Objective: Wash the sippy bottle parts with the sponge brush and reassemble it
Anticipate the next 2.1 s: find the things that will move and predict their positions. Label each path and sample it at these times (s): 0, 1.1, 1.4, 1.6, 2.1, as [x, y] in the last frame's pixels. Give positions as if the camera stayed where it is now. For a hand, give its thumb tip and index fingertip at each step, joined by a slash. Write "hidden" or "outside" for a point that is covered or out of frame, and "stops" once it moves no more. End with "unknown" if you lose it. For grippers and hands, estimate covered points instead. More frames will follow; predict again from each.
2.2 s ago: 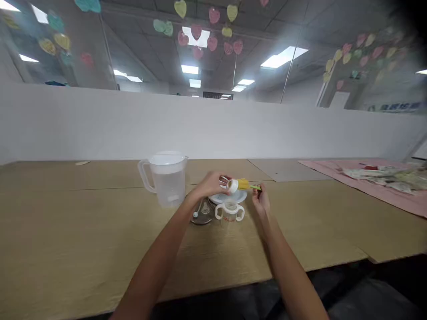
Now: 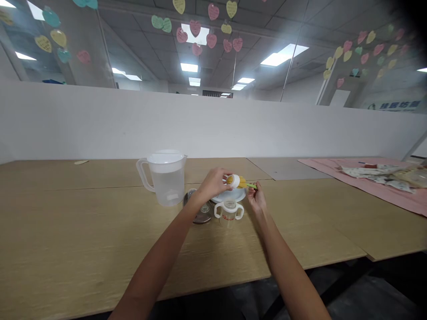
white screw collar ring: [234, 181] [221, 180] [200, 200] [202, 203] [206, 208]
left hand: [232, 189]/[235, 175] [222, 187]/[220, 180] [206, 202]/[201, 195] unknown

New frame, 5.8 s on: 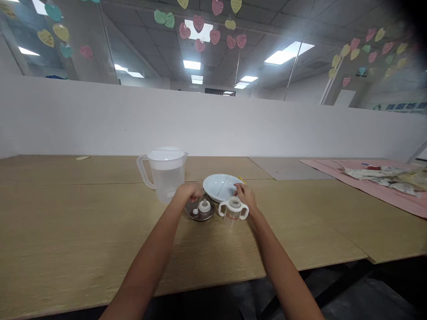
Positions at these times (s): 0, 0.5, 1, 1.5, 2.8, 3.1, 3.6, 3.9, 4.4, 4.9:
clear straw with disc and white weight: [198, 205] [197, 206] [204, 181] [220, 182] [223, 169] [223, 173] [232, 176] [232, 175] [230, 167] [227, 166]
thin wire straw brush: [222, 186] [222, 186] hidden hidden [232, 149] [234, 155] [236, 174] [240, 165] [232, 164] hidden
left hand: [201, 196]/[202, 199] [201, 200]/[202, 201] [205, 181]/[209, 178] [223, 185]/[226, 188] [224, 178]/[226, 180] [223, 180]/[224, 184] [228, 182]/[233, 185] [233, 181]/[235, 184] [234, 170]/[237, 171] [228, 169]/[228, 164]
right hand: [237, 185]/[233, 187] [234, 185]/[230, 190] [226, 194]/[225, 198] [242, 176]/[245, 172] [228, 166]/[225, 166] [228, 164]/[226, 165] [231, 156]/[231, 167] [242, 150]/[241, 159] [231, 157]/[231, 162] [230, 158]/[227, 162]

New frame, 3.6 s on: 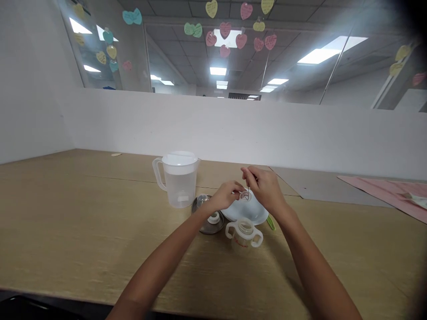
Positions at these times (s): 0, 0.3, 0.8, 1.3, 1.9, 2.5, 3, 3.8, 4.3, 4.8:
clear straw with disc and white weight: [242, 195] [243, 194] [239, 185] [238, 182] [238, 185] [244, 184] [242, 187] [249, 184] [258, 186] [237, 177]
thin wire straw brush: [248, 190] [255, 181] [245, 177] hidden hidden [249, 173] [246, 177] [268, 173] [273, 178] [276, 181]
left hand: [240, 196]/[246, 199] [246, 195]/[248, 200] [247, 184]/[252, 186] [241, 181]/[242, 175] [240, 188]/[242, 189] [244, 189]/[246, 186] [244, 194]/[247, 189] [253, 188]/[253, 186] [260, 188]/[260, 186] [241, 176]/[242, 174]
right hand: [244, 169]/[244, 180] [258, 164]/[257, 172] [245, 169]/[245, 175] [244, 169]/[241, 173] [242, 173]/[239, 176] [250, 167]/[245, 170] [246, 171]/[244, 177] [285, 158]/[277, 156] unknown

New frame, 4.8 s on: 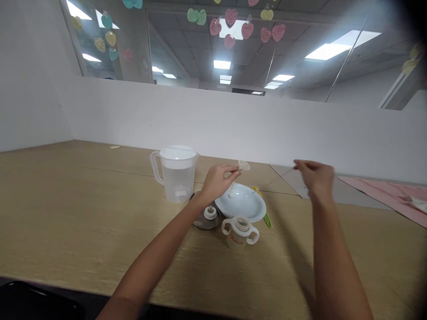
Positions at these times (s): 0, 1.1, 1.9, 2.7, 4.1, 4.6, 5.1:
white screw collar ring: [210, 212] [210, 212] [210, 212] [209, 213] [206, 197] stops
clear straw with disc and white weight: [236, 172] [238, 195] [237, 206] [239, 196] [247, 200] [246, 208] [242, 222]
thin wire straw brush: [276, 179] [251, 203] hidden [235, 193] stops
clear silicone nipple: [210, 210] [210, 210] [210, 210] [209, 210] [207, 193] stops
left hand: [241, 172]/[241, 170] [235, 193]/[228, 199] [213, 208]/[213, 203] [212, 212]/[214, 205] [204, 194]/[201, 197] stops
right hand: [297, 161]/[295, 165] [241, 194]/[238, 193] [239, 207]/[247, 206] [246, 199]/[242, 198] [246, 186]/[250, 199] [249, 214]/[247, 215] [268, 200]/[266, 200]

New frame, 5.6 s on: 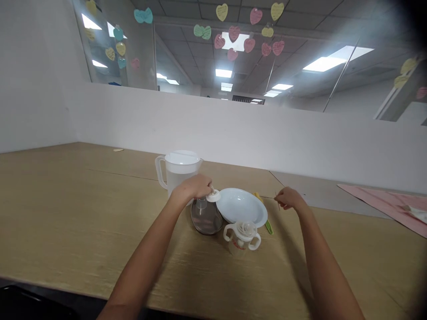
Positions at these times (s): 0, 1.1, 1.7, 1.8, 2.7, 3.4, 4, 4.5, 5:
white screw collar ring: [213, 196] [233, 185] [236, 178] [238, 178] [251, 181] [244, 226] stops
clear silicone nipple: [213, 192] [232, 183] [234, 178] [236, 178] [257, 182] [246, 218] stops
left hand: [211, 191]/[208, 195] [236, 181]/[236, 184] [237, 170]/[242, 169] [239, 170]/[244, 171] [244, 208]/[243, 186] [249, 244]/[242, 214] [249, 244]/[243, 214] [247, 244]/[240, 211] [247, 243]/[244, 212]

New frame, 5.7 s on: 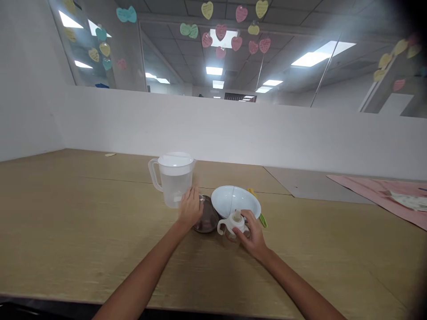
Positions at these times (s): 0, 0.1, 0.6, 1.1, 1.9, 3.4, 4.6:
clear dome bottle cap: [201, 201] [200, 202] [236, 217] [241, 220] [239, 219] [242, 216] [237, 218]
left hand: [205, 201]/[202, 188] [202, 202]/[201, 193] [237, 220]/[236, 204] [235, 224]/[239, 209] [235, 227]/[237, 208] [233, 225]/[231, 212] [238, 235]/[234, 210]
right hand: [235, 227]/[236, 214] [235, 227]/[237, 211] [234, 227]/[243, 206] [235, 229]/[242, 207] [240, 226]/[243, 208] [241, 220]/[240, 205] [245, 207]/[240, 211]

